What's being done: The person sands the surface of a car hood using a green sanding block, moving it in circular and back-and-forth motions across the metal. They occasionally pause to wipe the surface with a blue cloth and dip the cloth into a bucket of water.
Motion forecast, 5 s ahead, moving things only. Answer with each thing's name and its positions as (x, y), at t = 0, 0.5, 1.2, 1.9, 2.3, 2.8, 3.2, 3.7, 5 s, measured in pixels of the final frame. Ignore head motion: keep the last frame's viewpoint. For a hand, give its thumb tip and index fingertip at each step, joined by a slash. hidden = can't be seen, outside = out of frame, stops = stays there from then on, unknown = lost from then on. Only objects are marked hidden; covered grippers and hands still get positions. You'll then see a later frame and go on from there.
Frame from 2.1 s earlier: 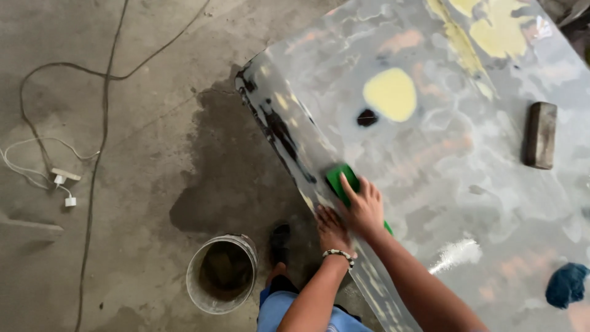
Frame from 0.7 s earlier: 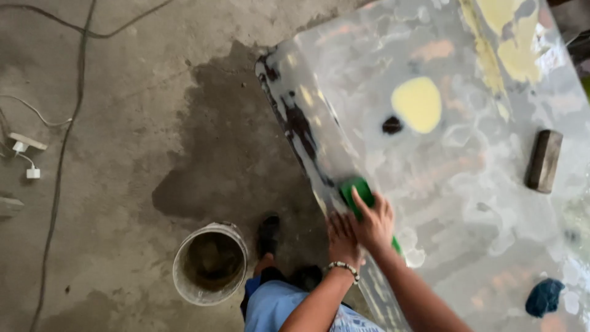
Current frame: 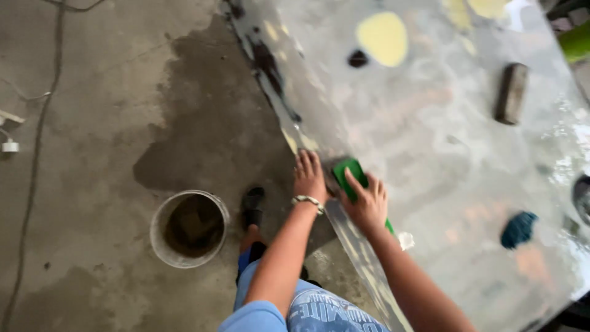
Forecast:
green sanding block: (362, 198) (398, 286) (327, 135) (413, 302) outside outside outside outside outside
left hand: (328, 180)/(310, 147) (345, 234)/(330, 184) (357, 235)/(335, 194) (357, 246)/(336, 201) outside/(406, 309) (386, 306)/(396, 276) (391, 309)/(395, 274) (389, 306)/(393, 272) (390, 303)/(372, 269)
right hand: (344, 196)/(347, 171) (378, 282)/(384, 260) (307, 132)/(308, 105) (390, 291)/(398, 272) outside outside outside outside (417, 330)/(427, 312)

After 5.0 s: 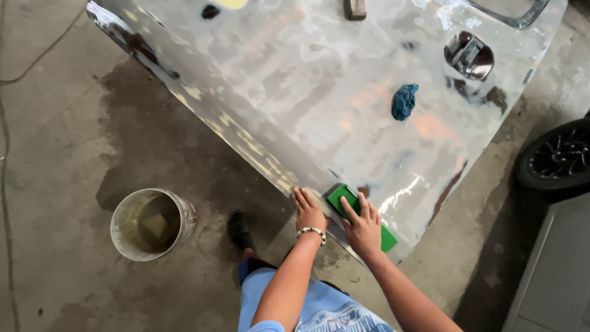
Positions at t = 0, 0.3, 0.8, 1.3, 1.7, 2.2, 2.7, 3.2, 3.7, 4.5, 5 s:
green sanding block: (362, 218) (405, 265) (358, 216) (375, 221) (384, 232) (345, 198) (343, 211) (283, 143) (344, 213) (274, 129) (294, 158)
left hand: (329, 218)/(302, 190) (333, 222)/(302, 190) (330, 212)/(300, 187) (331, 215)/(299, 187) (331, 216)/(298, 187) (316, 210)/(309, 189) (291, 186)/(278, 162) (284, 178)/(276, 152) (291, 188)/(272, 163) (287, 180)/(283, 169) (291, 187)/(284, 168)
right hand: (343, 221)/(343, 199) (386, 270)/(384, 247) (343, 222)/(339, 200) (358, 228)/(350, 207) (370, 239)/(364, 216) (328, 206)/(321, 183) (329, 216)/(327, 195) (268, 148)/(263, 125) (330, 217)/(326, 194) (258, 133)/(250, 110) (279, 164)/(274, 142)

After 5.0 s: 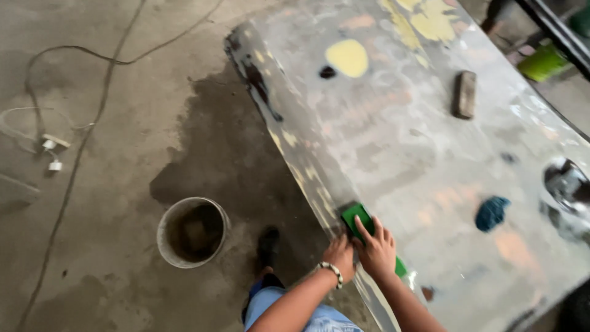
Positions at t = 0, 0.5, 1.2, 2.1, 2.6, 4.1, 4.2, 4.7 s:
green sanding block: (373, 241) (410, 312) (341, 183) (392, 275) (336, 172) (335, 174) (343, 186) (333, 166)
left hand: (354, 264)/(350, 240) (364, 293)/(351, 255) (340, 225)/(327, 194) (333, 232)/(326, 200) (334, 210)/(324, 181) (316, 204)/(314, 176) stops
right hand: (355, 240)/(356, 218) (389, 310)/(394, 286) (324, 183)/(324, 161) (374, 280)/(378, 256) (319, 173)/(319, 151) (323, 176)/(323, 153) (327, 190)/(326, 166) (317, 168)/(317, 147)

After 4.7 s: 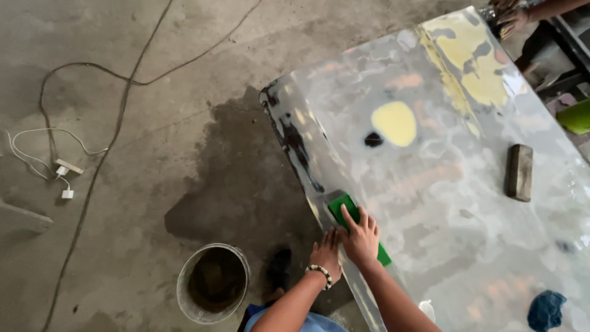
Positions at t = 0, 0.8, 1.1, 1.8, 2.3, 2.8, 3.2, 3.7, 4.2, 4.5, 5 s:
green sanding block: (360, 231) (368, 261) (363, 246) (356, 230) (390, 323) (352, 232) (323, 166) (319, 136) (320, 131) (311, 103) (341, 184)
left hand: (339, 264)/(336, 231) (335, 270)/(333, 234) (338, 268)/(333, 233) (338, 267)/(336, 233) (340, 271)/(330, 230) (330, 228)/(320, 201) (307, 167)/(295, 146) (326, 180)/(302, 140) (327, 183)/(305, 142) (326, 172)/(301, 133) (320, 179)/(299, 141)
right hand: (341, 230)/(342, 207) (350, 259)/(352, 236) (343, 246)/(343, 223) (338, 230)/(342, 207) (373, 325)/(374, 298) (334, 230)/(337, 207) (307, 165)/(309, 144) (303, 133)/(307, 114) (305, 132)/(306, 110) (297, 106)/(298, 85) (325, 183)/(329, 160)

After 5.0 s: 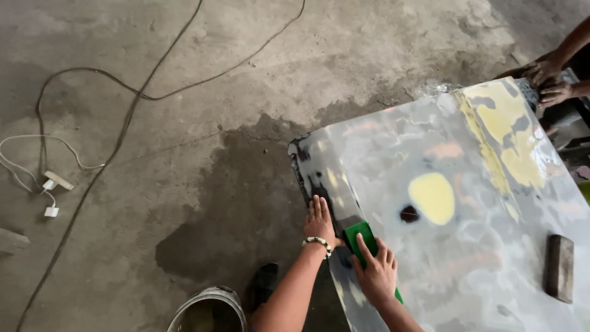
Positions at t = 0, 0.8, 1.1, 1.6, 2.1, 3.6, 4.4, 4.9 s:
green sanding block: (373, 264) (349, 190) (341, 161) (365, 234) (349, 148) (337, 136) (354, 190) outside
left hand: (343, 243)/(321, 198) (356, 252)/(337, 204) (358, 250)/(334, 200) (347, 244)/(328, 205) (362, 259)/(341, 213) (362, 256)/(337, 212) (358, 255)/(335, 209) (383, 328)/(356, 276)
right hand: (354, 258)/(360, 234) (332, 191)/(334, 167) (324, 159)/(325, 136) (345, 229)/(349, 206) (332, 152)/(331, 127) (320, 134)/(319, 116) (334, 190)/(335, 165) outside/(406, 321)

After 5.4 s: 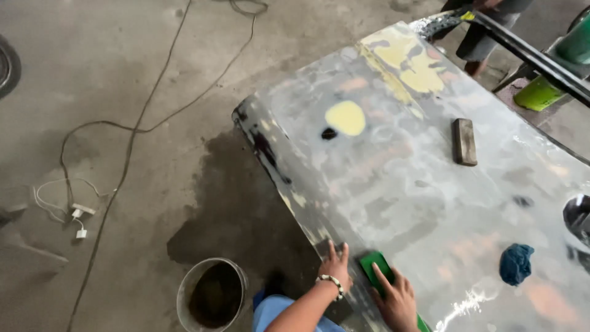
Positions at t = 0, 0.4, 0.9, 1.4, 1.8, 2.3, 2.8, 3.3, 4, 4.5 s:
green sanding block: (393, 292) (392, 288) outside outside outside outside outside outside outside outside
left hand: (348, 283)/(343, 244) (351, 280)/(349, 248) (378, 301)/(355, 258) outside outside outside outside outside outside outside
right hand: (372, 291)/(376, 265) (372, 281)/(374, 259) outside/(411, 310) outside outside outside outside outside outside outside

